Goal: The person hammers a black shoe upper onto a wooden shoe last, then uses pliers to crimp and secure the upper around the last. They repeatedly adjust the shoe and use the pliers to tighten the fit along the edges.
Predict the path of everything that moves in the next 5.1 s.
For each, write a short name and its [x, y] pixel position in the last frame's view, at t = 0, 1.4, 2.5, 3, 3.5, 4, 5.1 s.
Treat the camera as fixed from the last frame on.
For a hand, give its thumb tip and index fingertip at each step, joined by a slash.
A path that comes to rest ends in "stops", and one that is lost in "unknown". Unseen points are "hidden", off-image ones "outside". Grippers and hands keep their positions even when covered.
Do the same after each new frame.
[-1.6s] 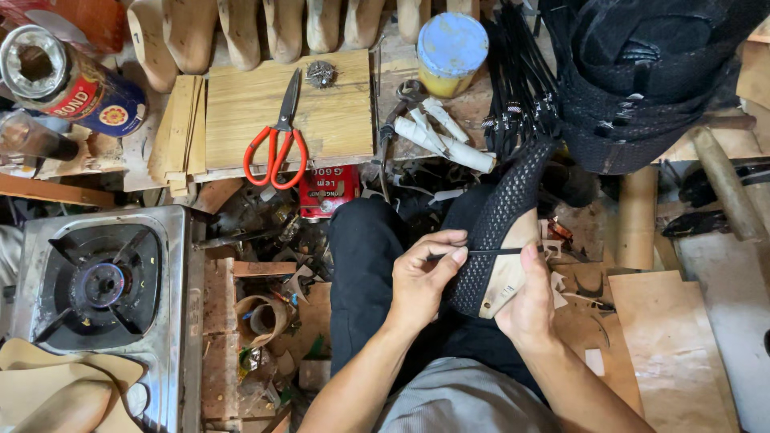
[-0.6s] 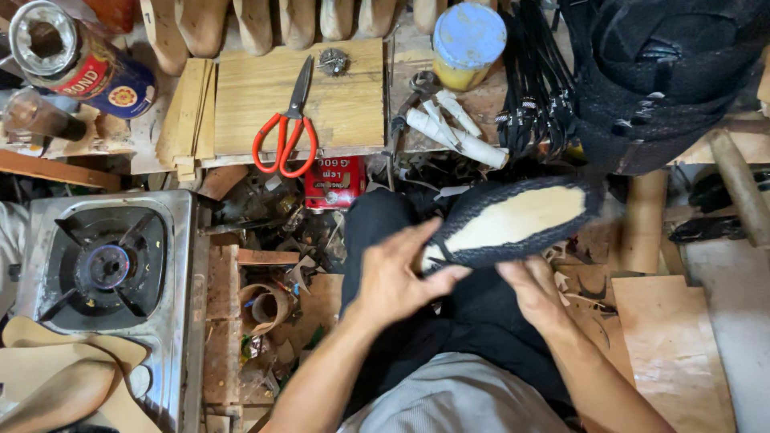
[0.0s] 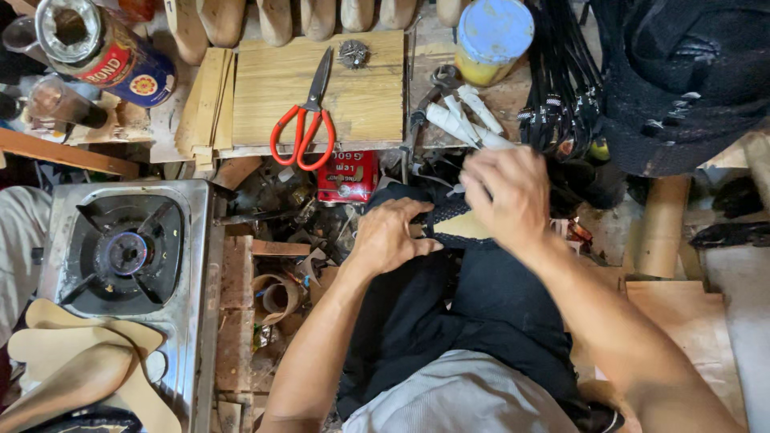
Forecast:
shoe last with black woven upper and strap: [469, 225] [486, 216] [490, 216] [479, 227] stops
hammer with white wrapped handle: [457, 127] [506, 242] [495, 254] [502, 257] [509, 262] [501, 255] [506, 259]
tan cardboard strip: hidden hidden hidden hidden hidden [251, 91] [247, 71]
left hand: [435, 250]/[428, 209] [445, 237]/[436, 198] [456, 240]/[445, 198] [245, 102]/[235, 98] [248, 113]/[242, 116] [258, 109]/[246, 111] [237, 92]/[239, 89]
right hand: [464, 177]/[469, 166] [497, 251]/[501, 233] [486, 269]/[495, 251] [492, 269]/[502, 244] [500, 274]/[510, 254] [493, 268]/[506, 236] [495, 271]/[509, 241]

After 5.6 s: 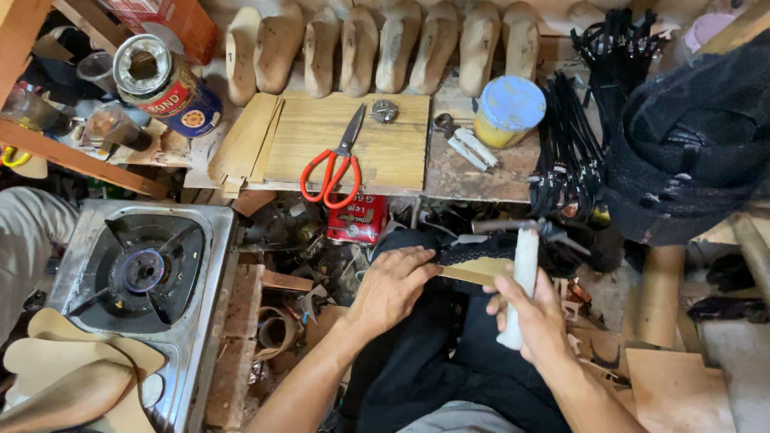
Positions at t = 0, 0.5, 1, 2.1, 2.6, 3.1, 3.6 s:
shoe last with black woven upper and strap: [481, 260] [466, 268] [462, 270] [467, 273] [466, 273] [458, 274] [459, 271]
hammer with white wrapped handle: [525, 271] [532, 254] [526, 254] [518, 312] [539, 312] [469, 277] [444, 177]
tan cardboard strip: [467, 275] [462, 269] [461, 270] [463, 271] [464, 271] [449, 273] [457, 271]
left hand: [422, 284]/[437, 267] [403, 264]/[403, 241] [417, 265]/[409, 249] [421, 266]/[410, 255] [413, 264]/[408, 254] [412, 268]/[407, 255] [407, 263]/[403, 253]
right hand: [502, 284]/[508, 271] [507, 273]/[516, 246] [502, 273]/[512, 248] [510, 326]/[528, 308] [527, 321]/[547, 302] [458, 290]/[468, 263] [451, 198]/[448, 168]

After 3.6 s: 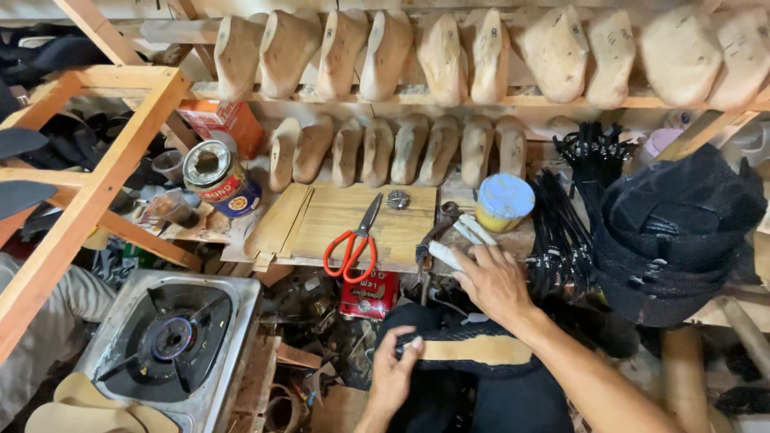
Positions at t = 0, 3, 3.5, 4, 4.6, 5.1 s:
hammer with white wrapped handle: [451, 259] [475, 290] stops
wooden shoe last with tan insole: hidden hidden hidden hidden [477, 359] [499, 375]
right hand: [459, 278]/[454, 250] [477, 306]/[464, 286] [486, 288]/[470, 272] [493, 282]/[475, 270] [561, 347]/[546, 321] [499, 421]/[501, 383]

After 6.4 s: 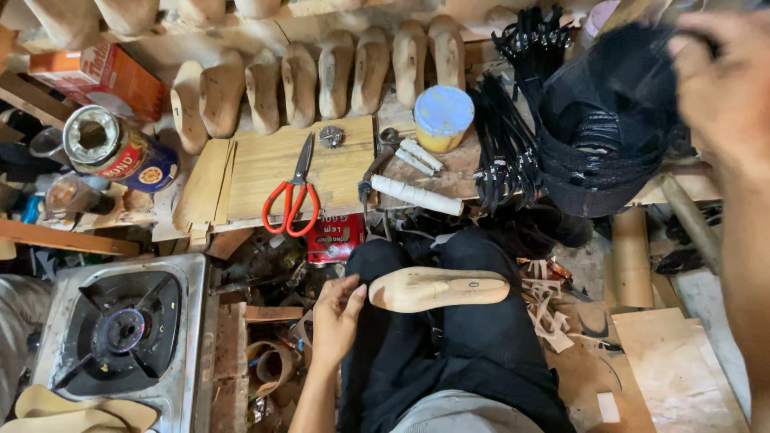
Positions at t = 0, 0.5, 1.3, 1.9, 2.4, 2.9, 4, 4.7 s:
wooden shoe last with tan insole: [439, 289] [446, 292] [446, 292] [448, 291] [447, 294] [442, 296] [434, 314] [438, 313]
black woven shoe upper: [626, 78] [561, 176] [413, 291] [421, 289] [420, 297] stops
left hand: [363, 289]/[360, 276] [403, 270]/[410, 223] [366, 303]/[362, 307] [370, 287]/[365, 297] [371, 293]/[370, 299] [372, 294]/[364, 304] [354, 325]/[344, 331] [350, 313]/[342, 319]
right hand: [672, 52]/[676, 34] [653, 196]/[674, 172] [526, 295]/[517, 277] [506, 305]/[506, 277] [509, 304]/[506, 276] [505, 305]/[505, 286] [508, 314]/[502, 285] [521, 332]/[507, 291]

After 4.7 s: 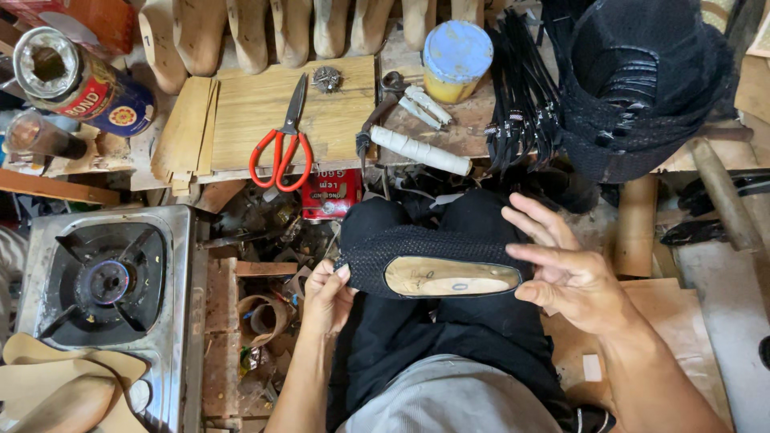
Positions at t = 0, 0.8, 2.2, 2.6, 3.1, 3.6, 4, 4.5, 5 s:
wooden shoe last with tan insole: [436, 273] [456, 251] [452, 240] [434, 281] [432, 276] [433, 279] [434, 279] [436, 284] [441, 286]
black woven shoe upper: [415, 259] [425, 244] [449, 231] [433, 276] [432, 271] [432, 275] [436, 274] [437, 279] [442, 284]
pliers with white wrapped handles: [417, 102] [417, 102] [417, 102] [417, 102] [414, 96] [437, 78] [505, 210] [477, 252] [480, 244]
left hand: [343, 269]/[336, 275] [346, 258]/[342, 263] [426, 244]/[410, 197] [422, 242]/[426, 228] [419, 231]/[421, 223] [418, 233]/[416, 215] [424, 236]/[424, 217] [427, 241]/[428, 216] [435, 246]/[437, 219]
right hand: [523, 296]/[512, 253] [546, 260]/[544, 230] [451, 234]/[461, 200] [431, 253]/[427, 233] [420, 115]/[437, 93] [470, 87]/[459, 48] [505, 218]/[496, 184] [471, 259]/[465, 267] [472, 254]/[482, 265]

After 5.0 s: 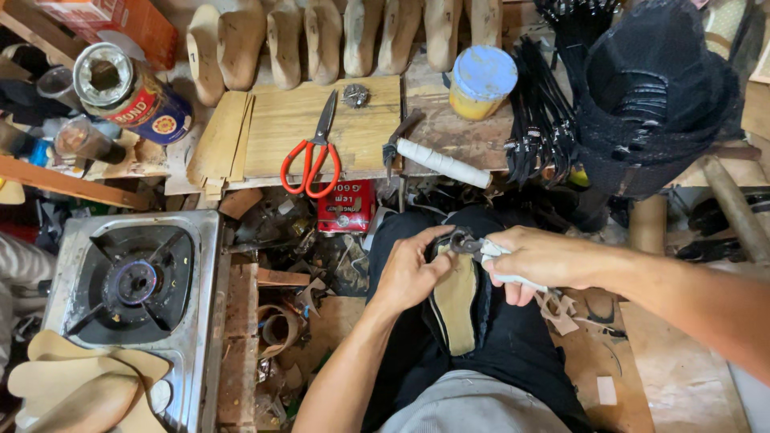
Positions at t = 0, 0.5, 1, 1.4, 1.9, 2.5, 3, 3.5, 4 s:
wooden shoe last with tan insole: [455, 298] [458, 298] [461, 304] [446, 303] [448, 300] [436, 286] [456, 218] [417, 242] [424, 289]
black woven shoe upper: [457, 295] [460, 294] [462, 301] [447, 299] [450, 297] [437, 284] [444, 230] [414, 249] [416, 278]
pliers with white wrapped handles: [496, 255] [499, 257] [494, 275] [487, 284] [492, 273] [521, 372] [527, 368] stops
left hand: [451, 257]/[451, 231] [455, 261]/[456, 231] [453, 262]/[464, 234] [438, 248]/[441, 238] [436, 270]/[444, 231] [411, 254]/[410, 218] [355, 208]/[339, 172] [362, 238]/[379, 221] [384, 269]/[392, 245]
right hand: [487, 266]/[495, 277] [492, 263]/[503, 271] [489, 282]/[509, 294] [483, 285]/[489, 301] [494, 288]/[492, 276] [520, 346]/[521, 338] [522, 265]/[493, 237] [457, 288]/[472, 242] [479, 381]/[480, 336]

